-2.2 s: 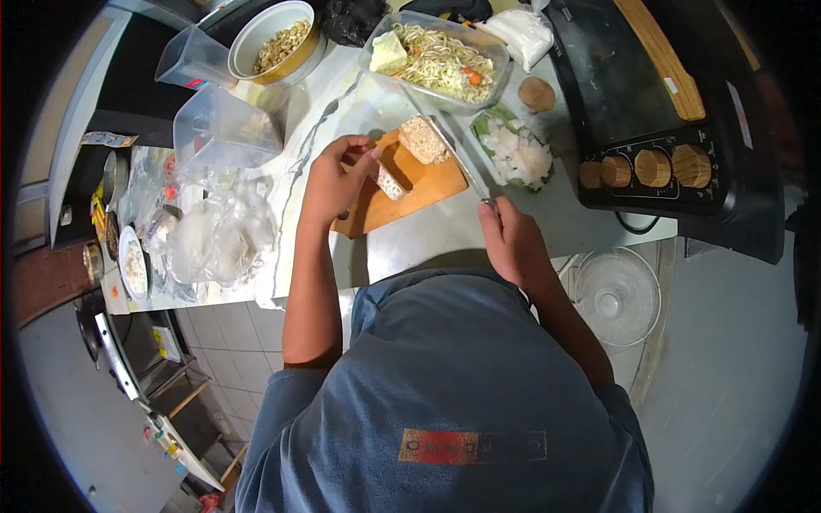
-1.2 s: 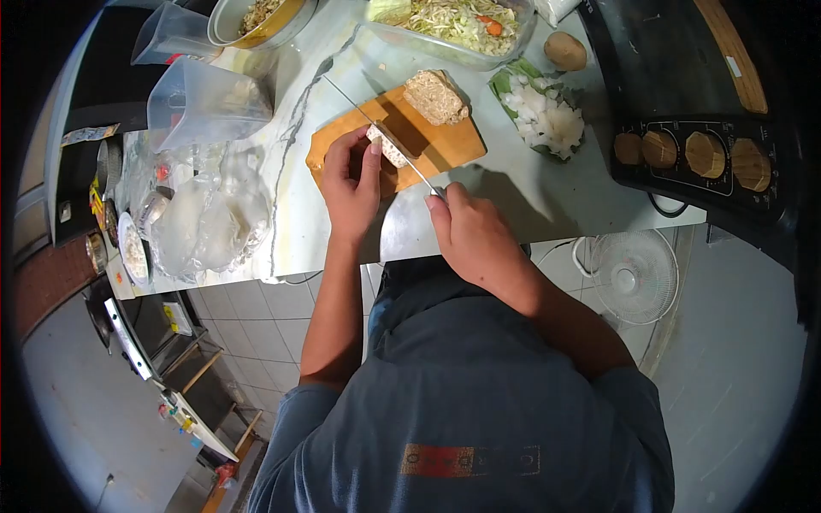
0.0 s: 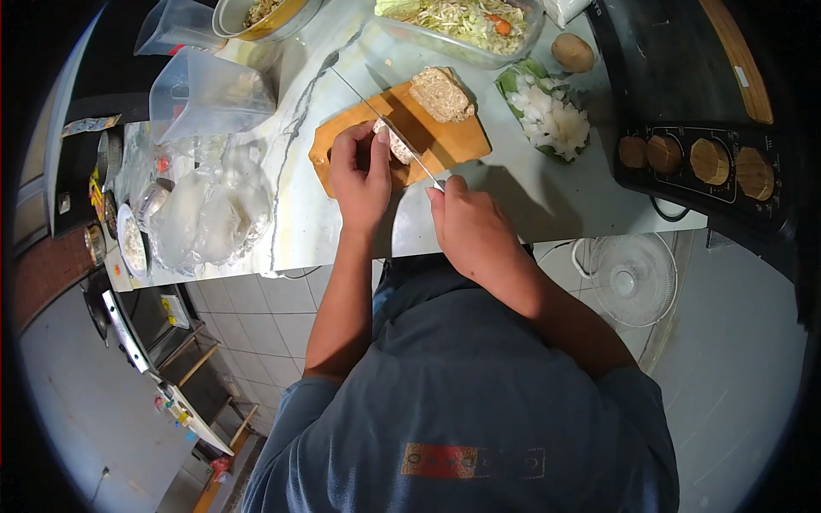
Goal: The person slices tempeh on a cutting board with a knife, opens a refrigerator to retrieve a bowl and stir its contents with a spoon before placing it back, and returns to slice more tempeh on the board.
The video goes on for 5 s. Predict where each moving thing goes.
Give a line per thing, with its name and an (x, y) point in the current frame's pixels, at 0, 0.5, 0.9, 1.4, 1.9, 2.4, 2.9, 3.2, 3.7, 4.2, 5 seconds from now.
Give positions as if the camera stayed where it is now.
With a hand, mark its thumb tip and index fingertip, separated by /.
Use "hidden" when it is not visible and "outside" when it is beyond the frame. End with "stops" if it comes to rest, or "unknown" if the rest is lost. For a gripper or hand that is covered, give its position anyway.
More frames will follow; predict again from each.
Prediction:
kitchen knife: (404, 142) (405, 142) (403, 143) (403, 142) (403, 141) (403, 142) (401, 139) (401, 139) (402, 140) (420, 150) (437, 111)
thin tempeh slice: hidden hidden hidden hidden hidden hidden hidden hidden hidden (422, 141) (424, 102)
left hand: (383, 135)/(373, 130) (383, 135)/(374, 134) (383, 135)/(374, 134) (383, 135)/(375, 135) (383, 135)/(375, 133) (382, 135)/(375, 137) (381, 136)/(372, 137) (381, 136)/(374, 135) (382, 136)/(373, 135) (380, 138)/(371, 131) (417, 108)/(399, 123)
right hand: (431, 195)/(453, 203) (430, 196)/(451, 205) (430, 196)/(453, 206) (429, 193)/(452, 202) (428, 194)/(451, 200) (429, 193)/(452, 201) (425, 189)/(449, 196) (426, 189)/(448, 195) (425, 187)/(447, 191) (450, 195)/(471, 197) (474, 163)/(499, 158)

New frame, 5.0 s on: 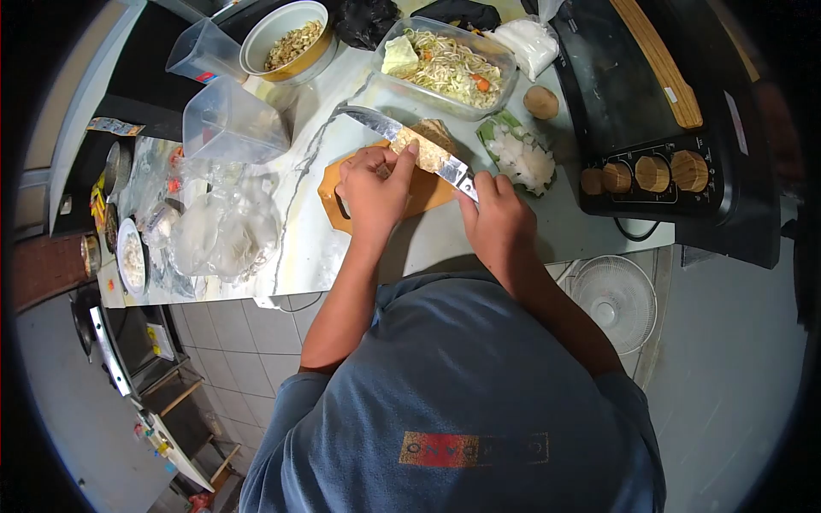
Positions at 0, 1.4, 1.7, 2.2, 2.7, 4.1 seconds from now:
kitchen knife: (430, 155) (480, 156) (422, 181) (396, 183) stops
left hand: (414, 152)/(399, 165) (376, 146)/(363, 153) (380, 179)/(375, 169) (379, 183)/(373, 170) stops
right hand: (458, 197)/(478, 192) (494, 205)/(506, 207) (450, 220)/(459, 227) (426, 227)/(431, 231) (419, 230)/(429, 234) (419, 230)/(436, 235)

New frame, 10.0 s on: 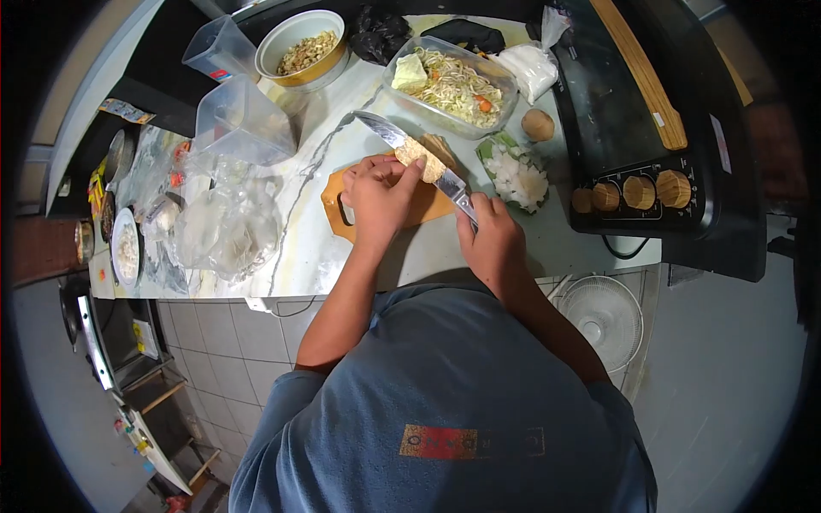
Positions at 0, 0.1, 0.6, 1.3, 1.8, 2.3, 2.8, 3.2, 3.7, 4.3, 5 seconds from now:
kitchen knife: (432, 168) (436, 162) (484, 157) (425, 192) (420, 193) (399, 197) stops
left hand: (421, 168)/(406, 171) (424, 162)/(405, 168) (433, 149)/(415, 154) (379, 191)/(373, 182) (388, 195)/(379, 185) (382, 189)/(380, 185) stops
right hand: (460, 212)/(472, 208) (464, 208)/(476, 203) (502, 205)/(514, 200) (449, 229)/(457, 232) (447, 233)/(454, 236) (424, 240)/(432, 247) (421, 240)/(431, 246) (418, 239)/(430, 245) (420, 239)/(430, 248) (420, 241)/(431, 249) (414, 243)/(428, 249)

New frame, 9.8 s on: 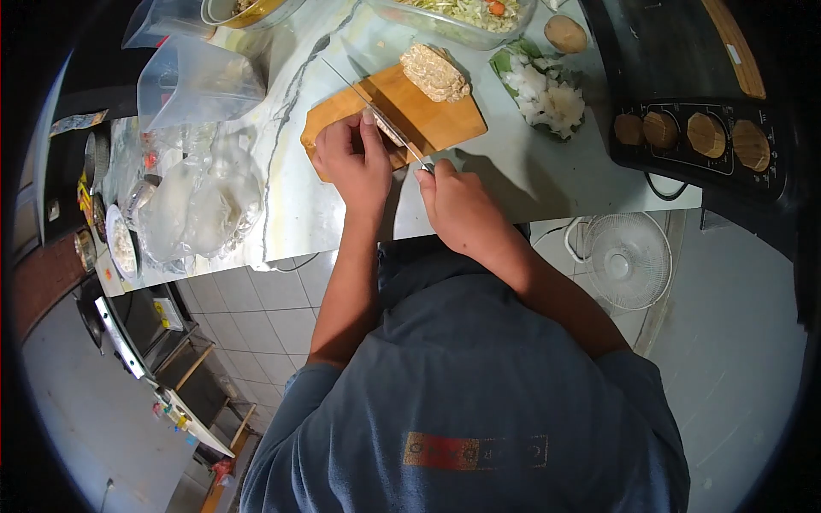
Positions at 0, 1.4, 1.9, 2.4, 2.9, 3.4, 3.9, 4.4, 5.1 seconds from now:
kitchen knife: (391, 128) (398, 135) (412, 138) (428, 123) (474, 80) (482, 78) (520, 78) (524, 81) (419, 130)
thin tempeh slice: hidden (392, 122) (400, 117) (407, 105) (410, 104) (413, 106) (419, 64) (432, 68) (432, 68)
left hand: (370, 117)/(367, 123) (369, 119)/(366, 121) (367, 120)/(364, 121) (365, 106)/(356, 102) (421, 121)/(378, 90) (417, 114)/(382, 91) (433, 75)/(398, 55) (395, 61)/(365, 66) (369, 118)/(364, 110)
right hand: (419, 176)/(439, 183) (422, 177)/(445, 184) (443, 184)/(467, 191) (466, 175)/(488, 186) (504, 134)/(521, 153) (512, 136)/(527, 158) (546, 147)/(552, 168) (549, 156)/(554, 178) (461, 180)/(472, 188)

